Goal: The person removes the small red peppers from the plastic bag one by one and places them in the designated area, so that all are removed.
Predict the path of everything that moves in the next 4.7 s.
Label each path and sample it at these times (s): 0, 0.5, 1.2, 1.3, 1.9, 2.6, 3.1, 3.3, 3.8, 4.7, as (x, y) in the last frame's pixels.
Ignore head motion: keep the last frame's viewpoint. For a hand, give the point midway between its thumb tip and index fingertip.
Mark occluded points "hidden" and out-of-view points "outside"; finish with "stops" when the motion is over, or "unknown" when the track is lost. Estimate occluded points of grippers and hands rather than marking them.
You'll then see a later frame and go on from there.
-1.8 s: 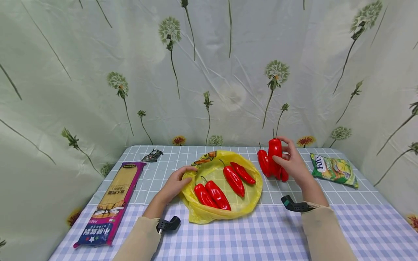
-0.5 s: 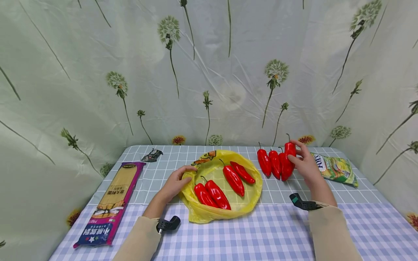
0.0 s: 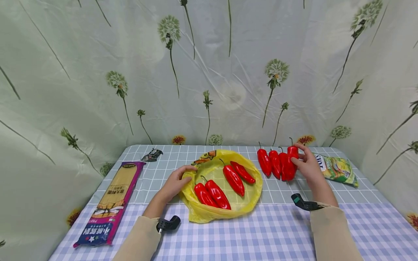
small red pepper: (293, 162) (295, 166) (294, 167) (294, 168) stops
right hand: (293, 150) (298, 154) (297, 159) (297, 159) (296, 162) (296, 157) (284, 149) (277, 148) (257, 155) (232, 172)

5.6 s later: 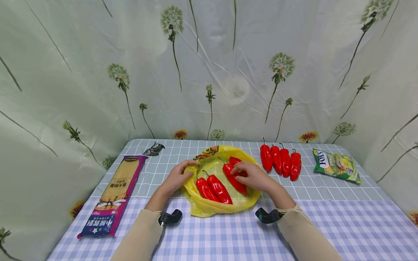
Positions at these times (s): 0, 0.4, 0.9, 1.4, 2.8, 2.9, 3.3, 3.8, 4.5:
small red pepper: (234, 178) (235, 180) (235, 181) (234, 182) (241, 172) (242, 172) (246, 171) (256, 169) (264, 167)
right hand: (231, 179) (231, 180) (231, 180) (229, 178) (233, 168) (234, 168) (239, 167) (249, 163) (255, 159)

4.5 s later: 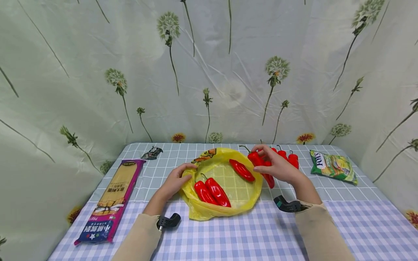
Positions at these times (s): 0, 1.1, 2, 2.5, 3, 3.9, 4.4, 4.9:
small red pepper: (261, 168) (274, 169) (277, 179) (275, 189) (273, 195) (270, 195) stops
right hand: (253, 161) (265, 158) (269, 168) (268, 174) (266, 180) (264, 180) (266, 168) (260, 164)

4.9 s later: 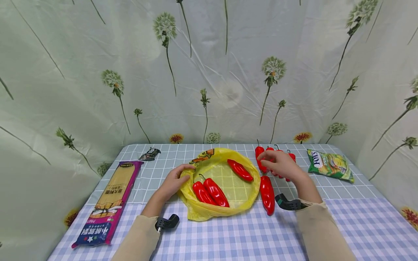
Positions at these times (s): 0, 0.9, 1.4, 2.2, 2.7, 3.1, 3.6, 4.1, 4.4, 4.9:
small red pepper: (240, 170) (240, 170) (240, 170) (237, 171) (236, 173) (235, 173) (232, 177) (230, 180) (230, 181) (232, 184)
right hand: (258, 164) (242, 166) (239, 168) (235, 174) (235, 179) (235, 185) (235, 190) (232, 184) (232, 186) (231, 190)

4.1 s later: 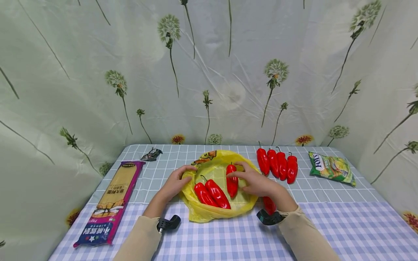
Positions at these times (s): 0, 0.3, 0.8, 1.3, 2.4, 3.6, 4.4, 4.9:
small red pepper: (232, 181) (232, 182) (233, 185) (233, 183) (242, 165) (263, 158) (274, 161) (279, 168)
right hand: (233, 185) (233, 187) (232, 192) (231, 188) (241, 167) (263, 154) (272, 150) (275, 156)

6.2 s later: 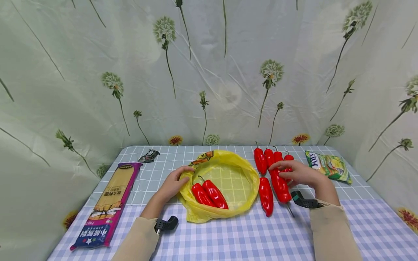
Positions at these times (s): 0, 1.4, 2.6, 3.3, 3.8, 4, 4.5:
small red pepper: (280, 185) (279, 193) stops
right hand: (273, 174) (274, 182) (242, 169) (218, 181) (211, 189) stops

